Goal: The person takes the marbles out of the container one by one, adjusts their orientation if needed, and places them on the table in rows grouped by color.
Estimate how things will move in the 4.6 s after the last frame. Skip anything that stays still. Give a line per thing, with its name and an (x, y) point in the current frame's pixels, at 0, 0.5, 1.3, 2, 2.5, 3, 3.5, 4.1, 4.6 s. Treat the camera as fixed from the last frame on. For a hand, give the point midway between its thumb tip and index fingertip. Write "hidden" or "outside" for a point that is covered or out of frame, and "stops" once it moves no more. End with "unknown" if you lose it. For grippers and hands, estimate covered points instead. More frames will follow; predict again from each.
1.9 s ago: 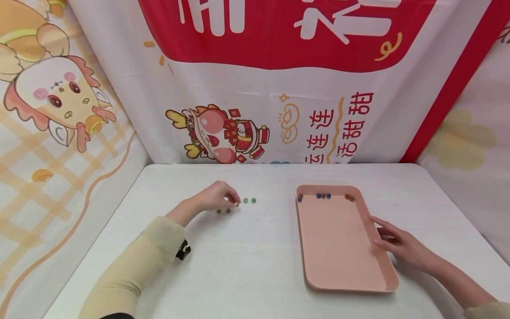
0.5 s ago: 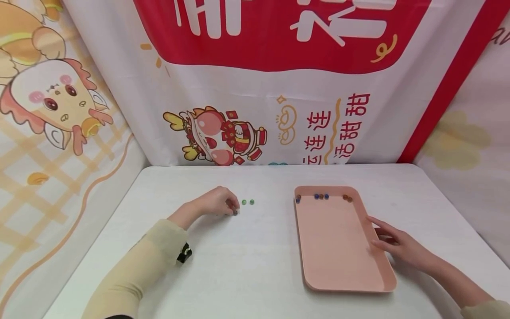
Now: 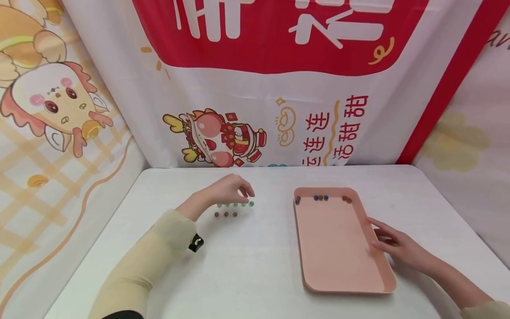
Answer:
brown glass marble: (298, 198) (298, 198) (298, 198) hidden hidden hidden hidden hidden (306, 205)
left hand: (248, 200) (273, 197) (298, 196) (300, 198) (299, 198) (299, 198) (301, 198) (301, 200) (303, 206)

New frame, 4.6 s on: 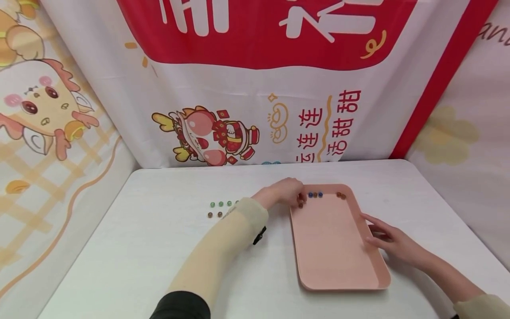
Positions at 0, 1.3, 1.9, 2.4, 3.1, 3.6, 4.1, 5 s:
brown glass marble: (300, 203) (308, 218) (291, 207) (274, 203) (237, 206) (237, 211) stops
left hand: (297, 204) (305, 220) (291, 210) (272, 205) (235, 207) (235, 211) (236, 214) (266, 196)

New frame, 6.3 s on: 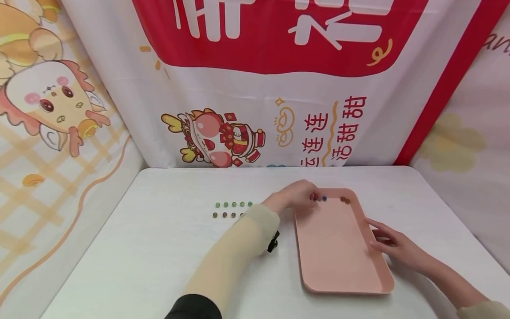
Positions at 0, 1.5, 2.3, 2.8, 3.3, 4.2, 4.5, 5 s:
brown glass marble: (320, 198) (321, 198) (320, 201) (313, 204) (290, 200) (252, 207) (251, 212) (251, 216)
left hand: (314, 202) (316, 202) (322, 203) (311, 205) (287, 200) (250, 207) (248, 212) (248, 216)

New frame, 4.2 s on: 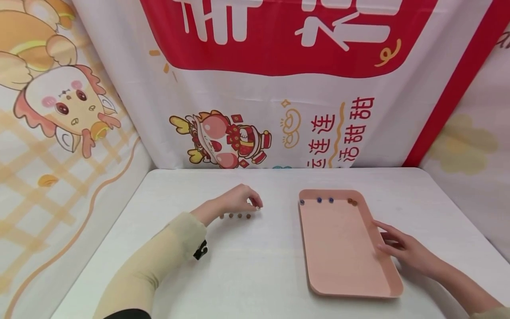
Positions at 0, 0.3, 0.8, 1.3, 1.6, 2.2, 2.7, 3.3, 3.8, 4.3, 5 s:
brown glass marble: (350, 201) (350, 201) (350, 201) (350, 201) (350, 201) (350, 201) (350, 201) (349, 200) (348, 201) (345, 208) (340, 211)
left hand: (257, 208) (254, 213) (255, 217) (258, 204) (276, 201) (321, 199) (342, 200) (342, 203) (345, 205) (342, 209) (338, 211)

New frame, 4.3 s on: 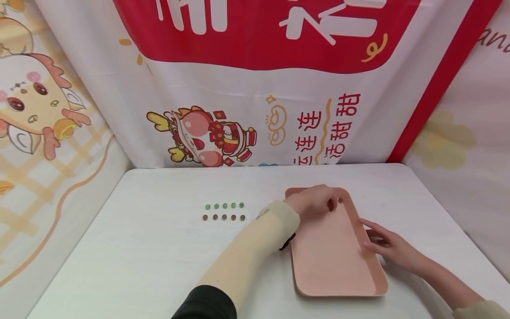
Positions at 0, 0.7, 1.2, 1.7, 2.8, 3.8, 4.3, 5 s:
brown glass marble: (331, 207) (327, 211) (320, 209) (309, 210) (255, 210) (252, 217) stops
left hand: (329, 208) (324, 211) (317, 210) (306, 212) (252, 211) (250, 219) (253, 207) (300, 204)

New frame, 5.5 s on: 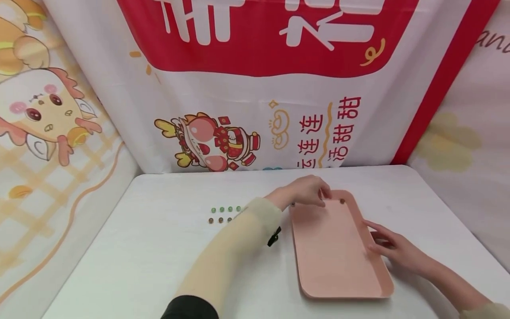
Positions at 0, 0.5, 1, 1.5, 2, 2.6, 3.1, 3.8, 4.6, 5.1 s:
brown glass marble: (342, 201) (342, 201) (342, 201) (342, 203) (341, 203) (335, 207) (334, 207) (319, 205) (284, 206) (270, 211)
left hand: (324, 201) (330, 202) (336, 204) (342, 205) (339, 206) (332, 207) (331, 207) (317, 205) (281, 206) (268, 211)

